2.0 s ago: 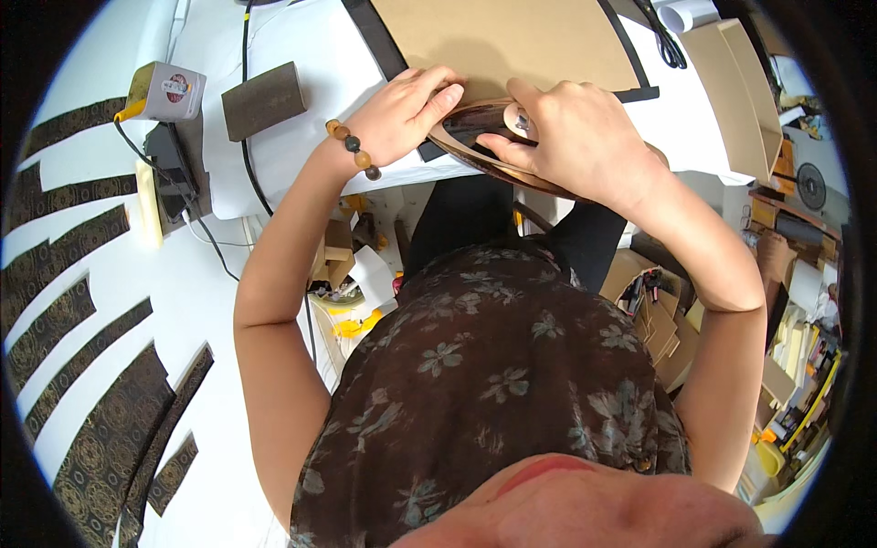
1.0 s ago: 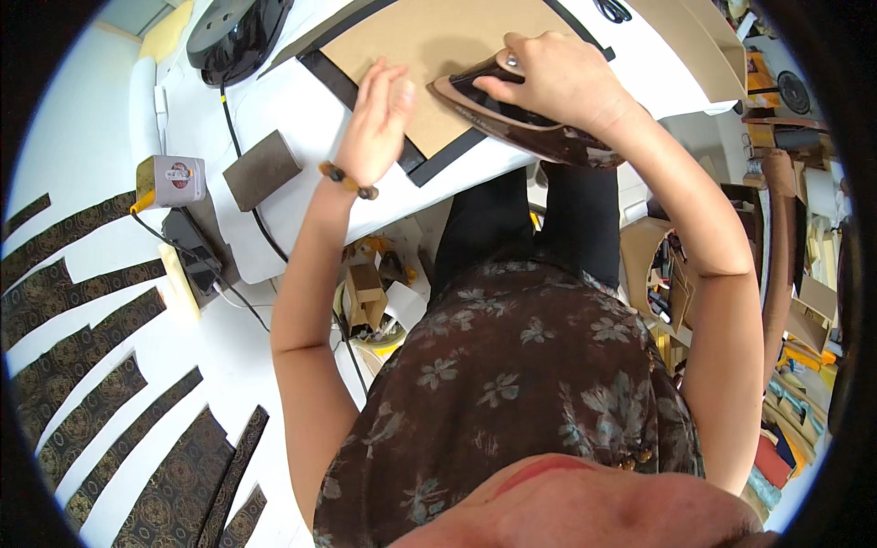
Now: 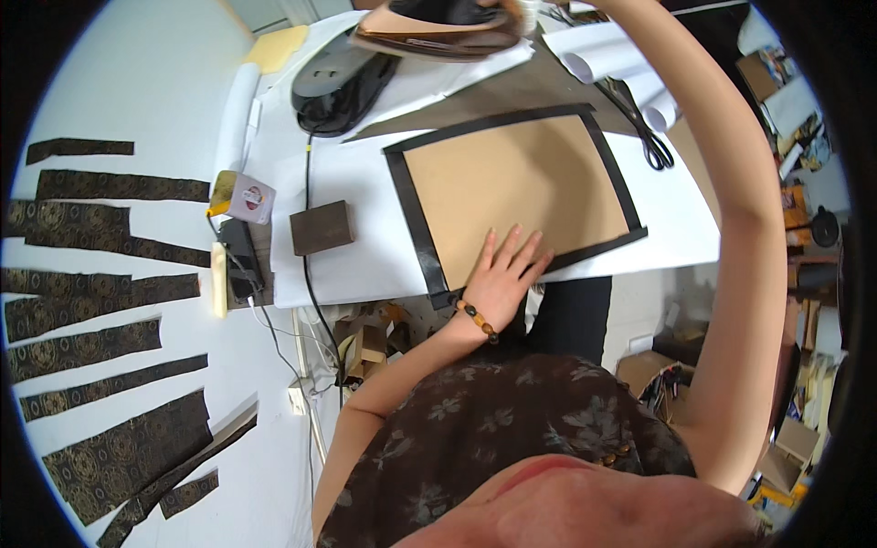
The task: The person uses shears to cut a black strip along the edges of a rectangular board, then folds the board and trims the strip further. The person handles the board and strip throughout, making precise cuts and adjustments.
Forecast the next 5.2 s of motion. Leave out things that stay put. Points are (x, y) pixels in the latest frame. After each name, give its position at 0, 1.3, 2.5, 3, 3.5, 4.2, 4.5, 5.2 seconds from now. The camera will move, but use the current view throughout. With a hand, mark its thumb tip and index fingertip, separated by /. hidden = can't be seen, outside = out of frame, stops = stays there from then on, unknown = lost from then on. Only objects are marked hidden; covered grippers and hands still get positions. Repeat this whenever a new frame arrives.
brown and black clothes iron: (438, 30) (352, 49) stops
tan board covered in black fabric: (510, 192) (497, 201) (584, 122) (682, 194) (712, 216) (659, 207) (675, 190) (661, 179)
left hand: (521, 278)/(549, 250) (496, 277)/(510, 250) outside (575, 16)/(575, 16) (646, 150)/(652, 132) (651, 118)/outside (390, 155)/(279, 118) (597, 186)/(547, 85)
right hand: outside (493, 159)/(482, 134) (697, 157)/(663, 139) (763, 222)/(787, 216) (765, 220)/(799, 217) (704, 253)/(731, 250) (724, 257)/(743, 260) (738, 206)/(723, 196)

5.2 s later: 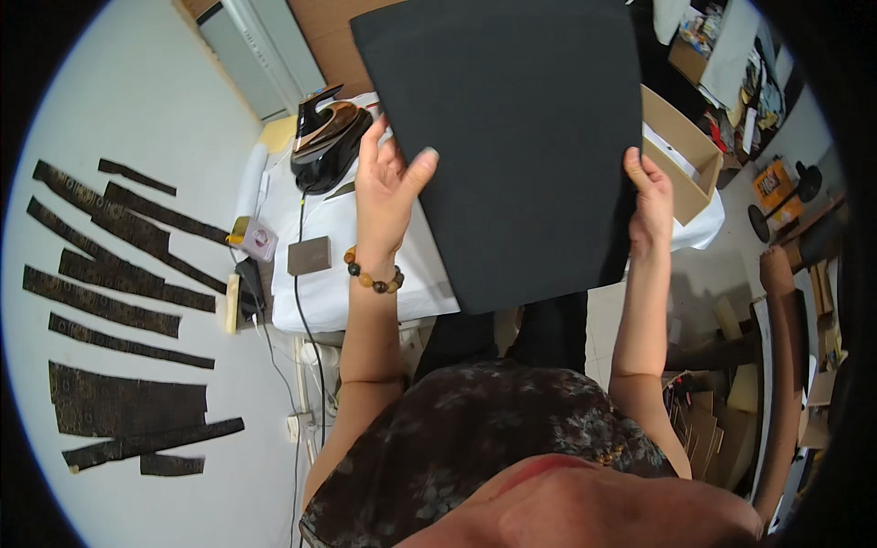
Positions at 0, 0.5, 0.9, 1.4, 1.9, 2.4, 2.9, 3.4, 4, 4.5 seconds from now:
tan board covered in black fabric: (514, 144) (497, 126) (505, 121) (535, 154) (539, 172) (536, 176) (541, 144) (522, 120) (470, 178) (463, 184)
large black-handled shears: (574, 168) (574, 168) (574, 168) (574, 168) (574, 168) (574, 168) (574, 168) (574, 168) (563, 157) (589, 157)
left hand: (432, 153)/(398, 109) (415, 169)/(399, 137) (421, 167)/(405, 137) (432, 128)/(473, 116) (474, 49)/(513, 79) (443, 33)/(487, 62) (419, 43)/(435, 54) (522, 172)/(551, 131) (429, 117)/(398, 116) (425, 147)/(404, 131)
right hand: (628, 148)/(616, 149) (519, 126)/(598, 50) (458, 161)/(477, 62) (634, 112)/(610, 120) (628, 131)/(600, 134) (631, 144)/(608, 145) (650, 156)/(638, 143) (583, 117)/(573, 114) (581, 166)/(585, 163) (600, 183)/(607, 179)

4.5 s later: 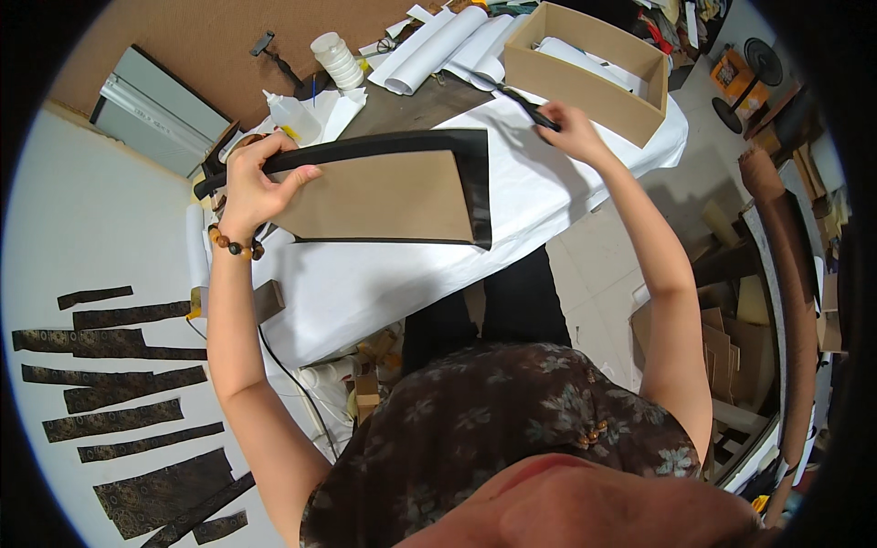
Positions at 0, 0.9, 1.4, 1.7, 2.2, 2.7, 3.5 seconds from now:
tan board covered in black fabric: (370, 192) (356, 216) (359, 216) stops
large black-handled shears: (518, 100) (606, 212) (612, 205) (606, 197) stops
left hand: (316, 171)/(291, 162) (387, 175)/(372, 167) (401, 176)/(378, 168) (409, 178)/(382, 169) stops
right hand: (534, 128)/(541, 121) (667, 277)/(644, 239) (670, 269)/(643, 228) (664, 260)/(634, 218) (663, 264)/(633, 216) (662, 263)/(637, 217) (660, 269)/(645, 225)

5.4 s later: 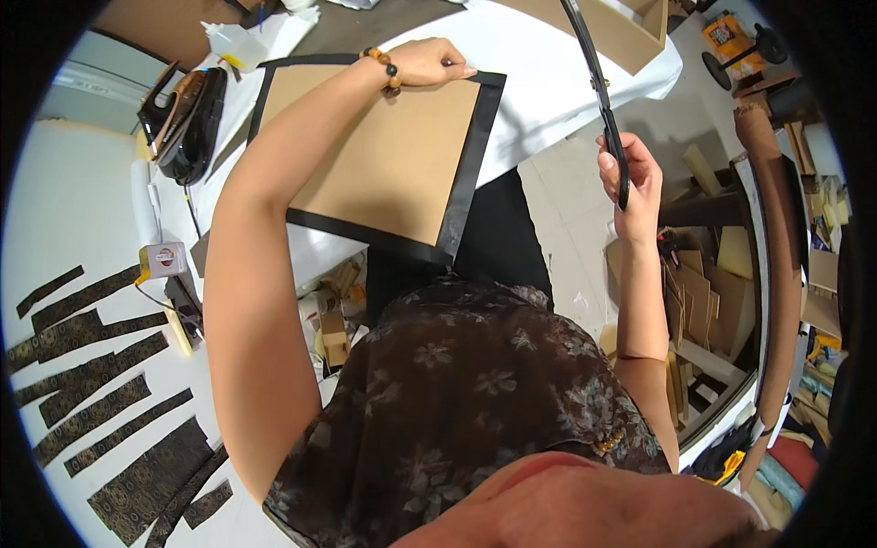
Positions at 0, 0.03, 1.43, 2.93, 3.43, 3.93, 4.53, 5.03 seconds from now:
tan board covered in black fabric: (384, 153) (388, 158) (430, 187) (433, 190) (433, 189) (416, 185) (371, 185) (364, 185)
large black-handled shears: (600, 86) (600, 95) (536, 270) (542, 267) (543, 271) (575, 273) (474, 217) (439, 210)
left hand: (472, 71)/(440, 72) (476, 73)/(445, 75) (441, 246)/(452, 245) (446, 245)/(456, 247) (447, 245)/(458, 244) (428, 232)/(434, 241) (315, 267)/(310, 264) (346, 295)/(333, 284)
right hand: (597, 156)/(600, 144) (598, 163)/(601, 150) (562, 315)/(562, 285) (572, 305)/(565, 281) (575, 311)/(569, 287) (607, 313)/(604, 279) (538, 244)/(515, 209) (504, 217)/(469, 184)

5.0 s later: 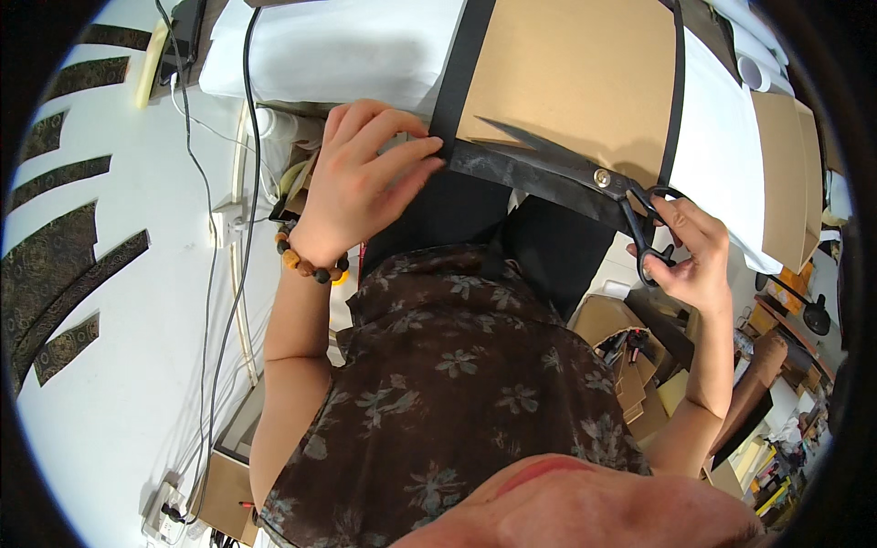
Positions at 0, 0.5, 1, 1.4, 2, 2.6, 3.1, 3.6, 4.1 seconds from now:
large black-handled shears: (600, 178) (601, 183) (581, 168) stops
left hand: (427, 165)/(435, 140) (415, 131)/(430, 123) (445, 101)/(440, 100) (455, 105)/(441, 102) (452, 98)/(440, 96) stops
right hand: (650, 248)/(655, 195) (641, 252)/(657, 205) (623, 237)/(637, 185) (623, 234)/(632, 182) (623, 228)/(628, 182) (625, 220)/(631, 176) (623, 216)/(629, 176) (632, 218)/(631, 177) (640, 225)/(633, 178)

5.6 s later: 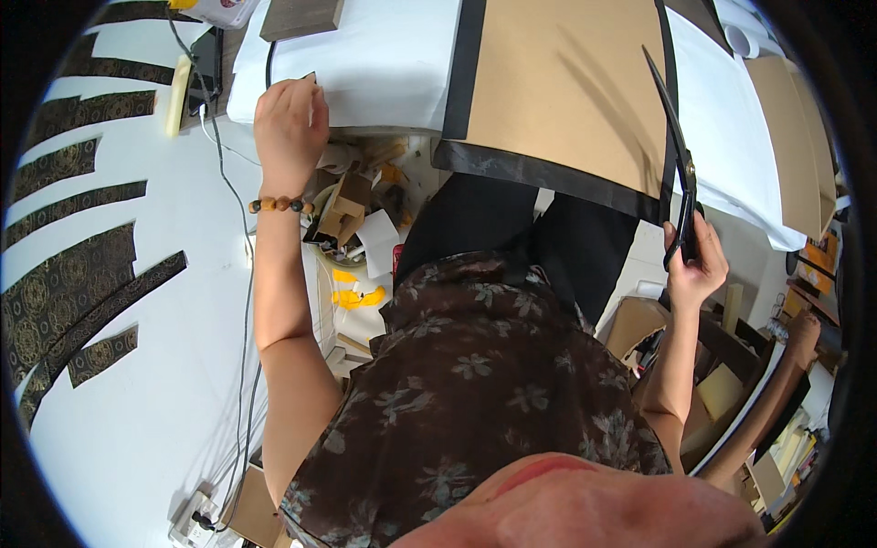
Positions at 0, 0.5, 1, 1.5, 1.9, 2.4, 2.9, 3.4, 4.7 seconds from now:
tan board covered in black fabric: (562, 82) (560, 93) (579, 104) (584, 103) (570, 90) (562, 87) (552, 91) (542, 96) (541, 102)
large black-handled shears: (684, 164) (721, 182) (718, 192) (718, 226) (707, 243) (696, 253) (684, 233) (690, 225) (686, 220)
left hand: (319, 92)/(316, 83) (446, 122)/(453, 132) (473, 143)/(454, 116) (487, 139)/(472, 96) (634, 213)/(648, 211) (640, 184)/(640, 179) (640, 176)/(638, 171) (637, 171)/(635, 166) (634, 172)/(634, 166)
right hand: (670, 225)/(693, 208) (684, 230)/(696, 218) (682, 231)/(691, 221) (682, 262)/(699, 257) (686, 285)/(711, 274) (702, 298)/(722, 275) (698, 280)/(714, 249) (706, 274)/(720, 239) (704, 256)/(716, 232)

